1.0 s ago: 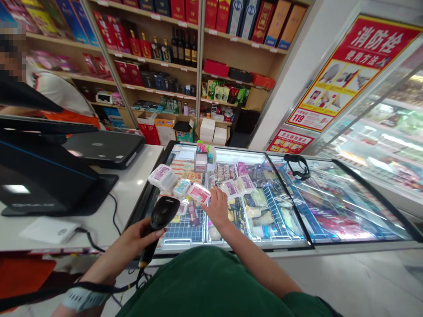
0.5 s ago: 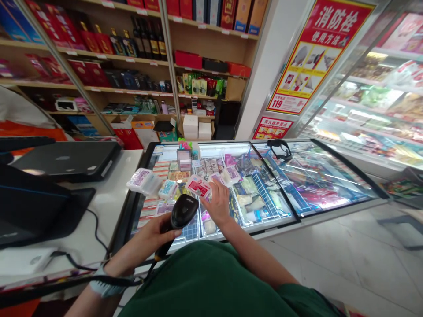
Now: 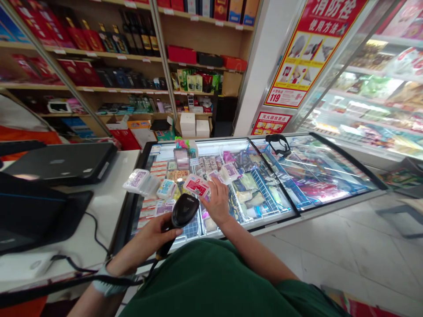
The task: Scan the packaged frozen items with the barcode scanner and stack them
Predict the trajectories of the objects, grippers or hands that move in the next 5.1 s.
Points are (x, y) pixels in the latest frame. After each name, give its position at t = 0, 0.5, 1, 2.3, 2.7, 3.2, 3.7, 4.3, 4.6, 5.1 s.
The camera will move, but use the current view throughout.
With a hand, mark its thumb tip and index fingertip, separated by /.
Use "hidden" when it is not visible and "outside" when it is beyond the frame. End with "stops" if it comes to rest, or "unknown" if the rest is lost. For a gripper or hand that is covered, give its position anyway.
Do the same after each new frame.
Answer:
black handheld barcode scanner: (183, 213) (184, 211) (174, 212) (92, 244) (93, 243) (120, 227) (156, 211) (186, 212) (188, 212) (185, 209)
clear pack with red label: (197, 187) (197, 187) (213, 179) (216, 178) stops
clear pack with purple label: (164, 209) (164, 209) (164, 209) (159, 209) (164, 210) (183, 203) (194, 190) (198, 188) (198, 188) (204, 183)
left hand: (187, 230)/(188, 224) (190, 226)/(189, 221) (180, 226)/(181, 220) (102, 250)/(110, 247) (104, 253)/(110, 251) (126, 237)/(134, 231) (162, 223)/(165, 217) (191, 228)/(192, 221) (190, 229)/(190, 225) (189, 225)/(189, 220)
right hand: (198, 195)/(208, 182) (199, 196)/(208, 183) (212, 188)/(222, 179) (169, 218)/(171, 203) (172, 218)/(174, 204) (189, 211)/(193, 200) (199, 199)/(204, 186) (200, 196)/(209, 183) (200, 196)/(209, 183) (205, 192)/(214, 180)

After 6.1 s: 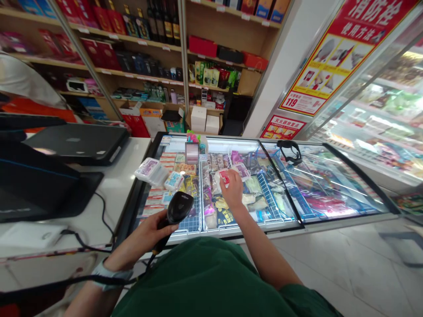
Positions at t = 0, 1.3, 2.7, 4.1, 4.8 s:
black handheld barcode scanner: (178, 210) (125, 229) (197, 209) (174, 208) (135, 222)
clear pack with blue label: (168, 198) (174, 202) (211, 184) (227, 177) (227, 176)
left hand: (184, 225)/(185, 219) (131, 243)/(136, 236) (201, 227)/(199, 221) (178, 221)/(178, 213) (142, 235)/(147, 227)
right hand: (223, 179)/(225, 172) (176, 209)/(182, 197) (210, 193)/(221, 182) (226, 183)/(237, 178) (188, 184)/(183, 177)

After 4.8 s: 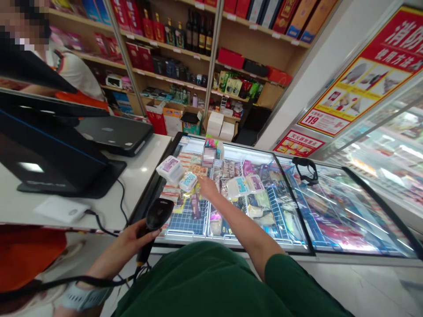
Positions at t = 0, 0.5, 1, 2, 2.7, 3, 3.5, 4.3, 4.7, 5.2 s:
black handheld barcode scanner: (158, 216) (150, 216) (154, 214) (193, 212) (213, 218) (212, 215) (191, 212) (159, 210) (147, 216) (151, 212)
clear pack with blue label: (188, 181) (188, 183) (189, 183) (212, 192) (219, 193) (220, 192) stops
left hand: (165, 230)/(166, 222) (156, 229)/(159, 222) (159, 227)/(160, 222) (198, 229)/(196, 220) (215, 236)/(212, 233) (217, 235)/(214, 228) (196, 229)/(194, 221) (165, 224)/(166, 217) (152, 228)/(157, 220) (157, 223)/(159, 218)
right hand: (202, 187)/(198, 179) (192, 180)/(191, 173) (194, 184)/(195, 178) (213, 204)/(222, 192) (217, 202)/(228, 192) (217, 202)/(229, 193) (217, 204)/(227, 200) (204, 198)/(210, 188) (188, 190)/(193, 172) (190, 194)/(200, 185)

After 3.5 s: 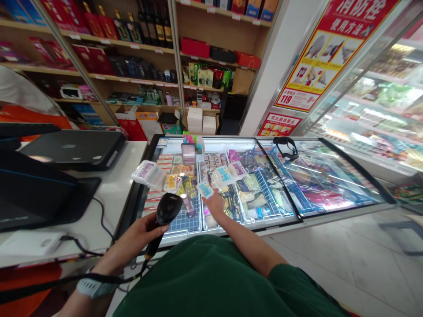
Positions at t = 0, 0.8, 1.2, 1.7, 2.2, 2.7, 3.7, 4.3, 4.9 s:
black handheld barcode scanner: (167, 211) (134, 218) (123, 226) (126, 221) (128, 220) (149, 212) (181, 209) (173, 209) (158, 211)
clear pack with yellow label: (171, 182) (171, 182) (170, 182) (172, 188) (173, 188) (185, 189) (193, 186) (205, 189) (208, 188)
left hand: (173, 227)/(174, 219) (140, 229)/(146, 222) (129, 237)/(137, 228) (132, 231)/(139, 225) (134, 232)/(139, 224) (156, 225)/(159, 220) (183, 225)/(187, 217) (178, 225)/(180, 218) (164, 225)/(168, 217)
right hand: (204, 198)/(214, 192) (190, 195)/(194, 184) (173, 191)/(175, 172) (175, 194)/(184, 183) (181, 194)/(181, 183) (189, 198)/(194, 185) (195, 195)/(203, 184) (205, 199)/(214, 191) (207, 198)/(218, 190)

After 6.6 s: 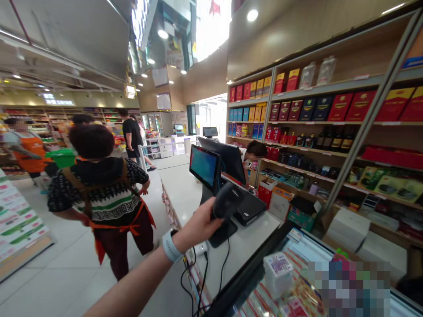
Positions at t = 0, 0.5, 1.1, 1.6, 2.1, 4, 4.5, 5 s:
black handheld barcode scanner: (226, 202) (276, 299) outside outside outside (247, 292) (231, 275) (239, 284)
clear pack with red label: (297, 307) (297, 307) outside outside outside outside stops
clear pack with purple label: hidden hidden (304, 312) (304, 312) (304, 312) (298, 307) (290, 314) outside
left hand: (222, 217)/(225, 210) outside/(277, 307) outside outside outside (245, 306)/(244, 297) (225, 290)/(232, 280) (230, 305)/(238, 289)

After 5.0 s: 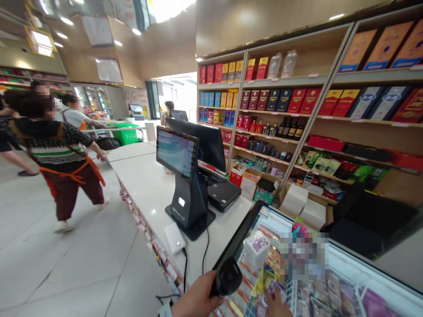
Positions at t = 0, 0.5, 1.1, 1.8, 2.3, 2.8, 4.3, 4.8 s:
black handheld barcode scanner: (227, 278) (232, 285) (234, 286) (265, 316) outside outside (227, 278) (220, 273)
clear pack with purple label: (274, 292) (278, 307) outside outside outside outside outside outside
left hand: (220, 305)/(226, 283) (223, 312)/(227, 289) (228, 310)/(235, 290) outside/(261, 316) outside outside (227, 297)/(224, 284) (220, 290)/(216, 280)

